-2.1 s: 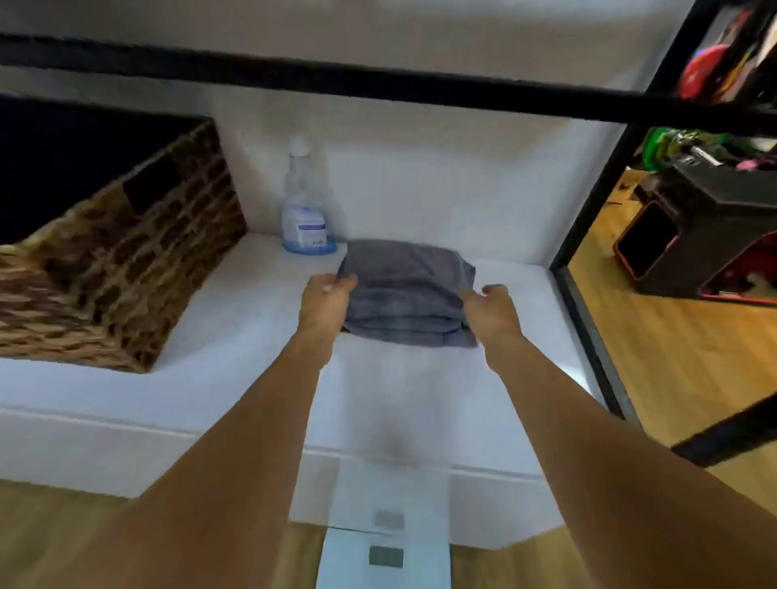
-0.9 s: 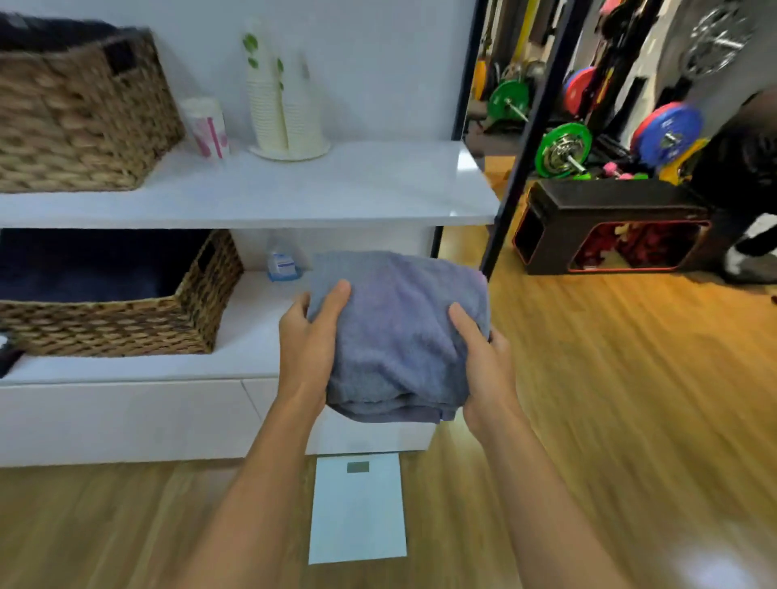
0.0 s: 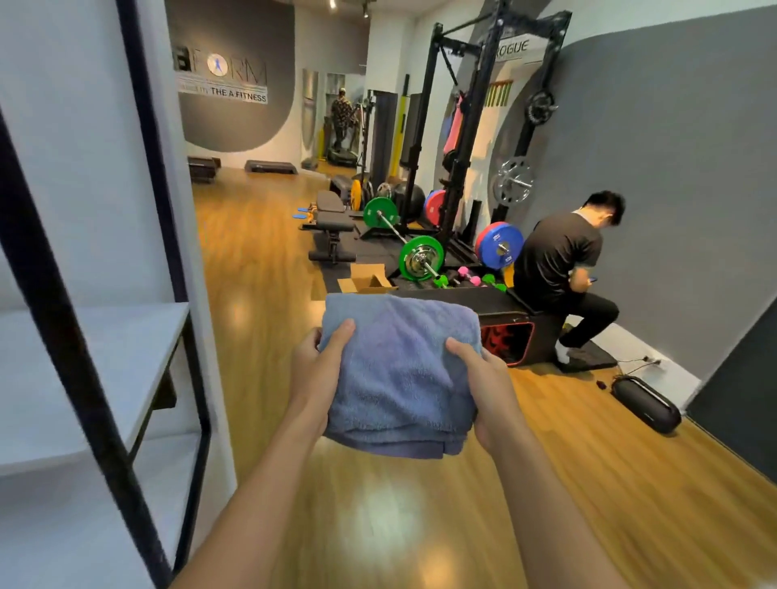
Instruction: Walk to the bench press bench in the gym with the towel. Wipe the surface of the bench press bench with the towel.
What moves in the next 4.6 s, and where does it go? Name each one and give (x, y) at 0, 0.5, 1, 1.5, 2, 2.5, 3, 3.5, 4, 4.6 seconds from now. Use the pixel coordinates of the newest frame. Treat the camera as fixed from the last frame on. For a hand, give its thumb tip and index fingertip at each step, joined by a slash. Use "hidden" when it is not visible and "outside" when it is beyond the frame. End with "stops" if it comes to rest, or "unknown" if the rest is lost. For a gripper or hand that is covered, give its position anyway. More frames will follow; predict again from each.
gray-purple towel: (399, 374) (377, 224) (325, 172) (295, 149) (286, 142) (283, 140) (293, 146) (306, 159) (322, 177) (324, 193)
left hand: (352, 318)/(355, 330) (353, 199)/(353, 206) (308, 155)/(308, 160) (283, 136)/(283, 140) (277, 132)/(277, 136) (277, 133)/(277, 135) (290, 140)/(291, 143) (305, 160)/(306, 162) (319, 181)/(320, 181) (327, 187)/(326, 190)
right hand: (442, 339)/(438, 343) (393, 204)/(393, 207) (334, 160)/(335, 164) (301, 140)/(300, 144) (291, 136)/(292, 139) (287, 136)/(288, 137) (296, 142)/(298, 143) (305, 155)/(308, 155) (319, 179)/(323, 178) (323, 189)/(329, 191)

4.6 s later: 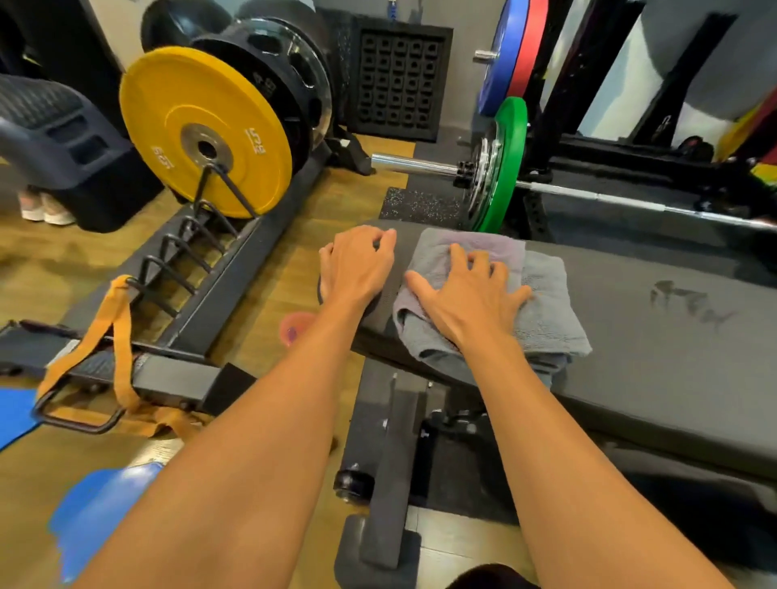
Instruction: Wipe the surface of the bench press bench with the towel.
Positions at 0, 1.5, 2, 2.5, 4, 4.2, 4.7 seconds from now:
gray-purple towel: (488, 304) (415, 298) (431, 255) (504, 317) (626, 358) (642, 363) (623, 300)
left hand: (386, 228)/(387, 256) (343, 183)/(371, 215) (367, 205)/(368, 227) (432, 206)/(422, 235) (506, 240)/(501, 231) (545, 243)/(541, 237) (538, 235)/(530, 249)
right hand: (411, 270)/(455, 246) (361, 260)/(377, 264) (386, 217)/(399, 221) (453, 270)/(465, 277) (562, 309)/(570, 310) (581, 315)/(589, 320) (572, 257)/(580, 260)

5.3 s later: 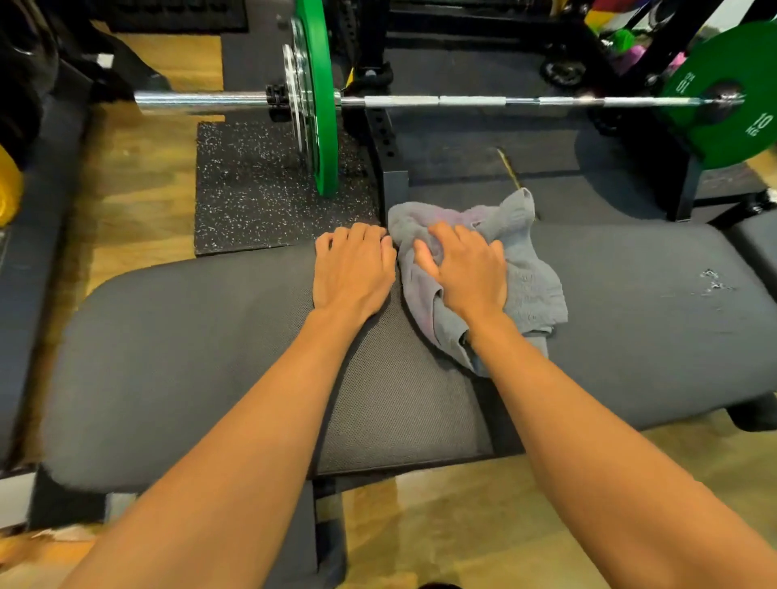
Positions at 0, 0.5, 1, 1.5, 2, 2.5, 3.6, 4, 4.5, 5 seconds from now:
gray-purple towel: (476, 277) (547, 388) (508, 238) (599, 373) (558, 238) (663, 391) (701, 377) (667, 293) (746, 351) (680, 234)
left hand: (380, 236)/(378, 243) (424, 246)/(409, 235) (432, 224)/(429, 243) (499, 235)/(480, 226) (490, 210)/(479, 206) (525, 234)/(504, 234) (569, 224)/(558, 240) (567, 224)/(564, 239) (596, 239)/(586, 237) (627, 220)/(611, 225)
right hand: (423, 240)/(437, 243) (489, 359)/(497, 349) (459, 201)/(469, 206) (540, 344)/(555, 340) (516, 204)/(517, 213) (610, 362)/(625, 369) (649, 343)/(658, 354) (618, 252)/(630, 264) (698, 321)/(708, 332) (644, 197)/(642, 206)

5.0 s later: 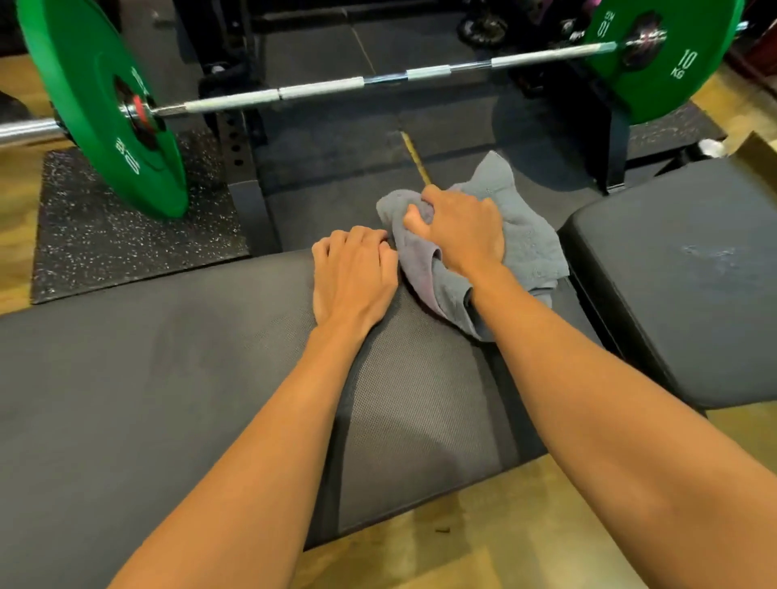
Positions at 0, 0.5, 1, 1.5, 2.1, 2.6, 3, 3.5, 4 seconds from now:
gray-purple towel: (474, 245) (571, 410) (529, 251) (591, 360) outside (735, 304) (666, 226) (764, 333) (696, 228)
left hand: (376, 243)/(383, 244) (430, 232)/(430, 244) (438, 228)/(438, 241) (499, 241)/(487, 232) (658, 208)/(628, 201) (622, 189)/(622, 209) (605, 184)/(569, 183) (637, 199)/(618, 235) (615, 194)/(595, 218)
right hand: (417, 204)/(429, 213) (519, 377)/(538, 391) (488, 205)/(498, 221) (542, 313)/(564, 337) (764, 267)/(772, 279) (662, 286)/(671, 273) (620, 208)/(615, 210) (692, 304)/(694, 301) (653, 205)/(652, 204)

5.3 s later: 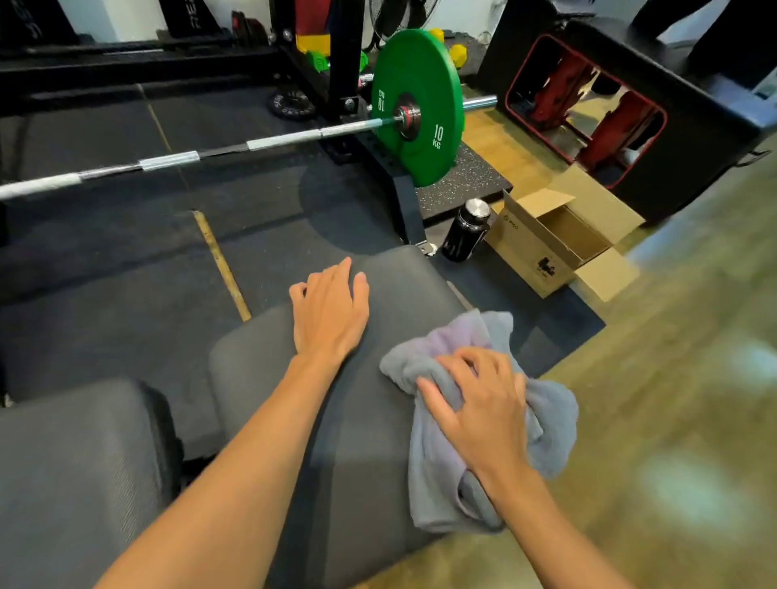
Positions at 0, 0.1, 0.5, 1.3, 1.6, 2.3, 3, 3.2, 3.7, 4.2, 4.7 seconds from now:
gray-purple towel: (476, 415) (444, 341) (429, 303) (348, 374) (358, 380) (330, 351) (335, 291) (313, 411) (356, 438) (310, 323) (351, 523)
left hand: (354, 275)/(345, 260) (352, 270)/(341, 255) (357, 274)/(343, 256) (307, 306)/(305, 299) (332, 335)/(304, 311) (264, 273)/(291, 260) (221, 347)/(269, 304) (249, 466)/(301, 484) (208, 338)/(234, 331) (179, 291)/(227, 297) (226, 319)/(235, 367)
right hand: (427, 378)/(436, 370) (400, 306)/(414, 303) (397, 280)/(410, 274) (369, 306)/(387, 310) (379, 321)/(407, 330) (374, 262)/(337, 281) (445, 316)/(399, 266) (466, 349)/(411, 346) (269, 442)/(294, 393) (224, 295)/(252, 286) (259, 505)/(292, 487)

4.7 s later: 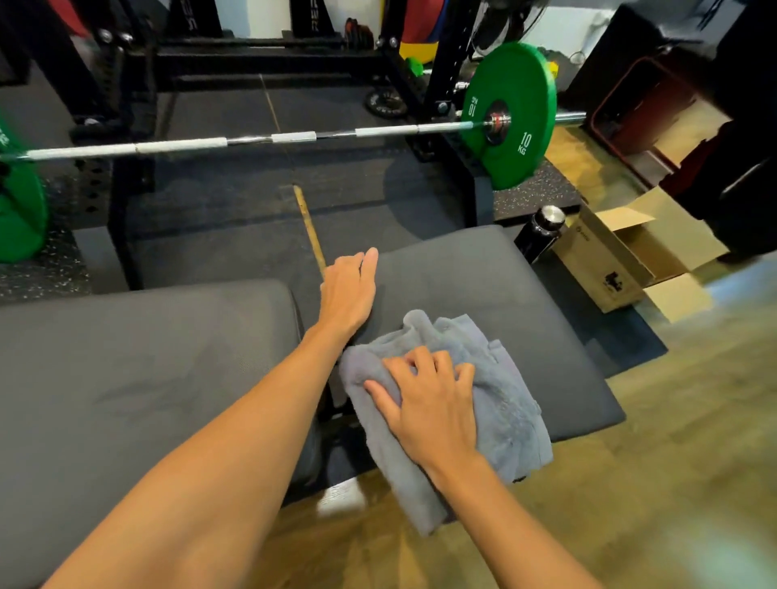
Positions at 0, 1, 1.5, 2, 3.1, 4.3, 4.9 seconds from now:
gray-purple towel: (443, 410) (513, 311) (551, 362) (518, 255) (216, 374) (211, 472) (163, 390)
left hand: (363, 248)/(365, 284) (417, 236)/(423, 260) (440, 239)/(433, 258) (472, 233)/(460, 236) (119, 314)/(140, 289) (104, 296)/(93, 333) (27, 310)/(59, 326)
right hand: (377, 382)/(396, 380) (453, 277)/(466, 287) (502, 326)/(510, 328) (492, 215)/(500, 221) (132, 350)/(191, 314) (168, 429)/(212, 425) (107, 359)/(153, 352)

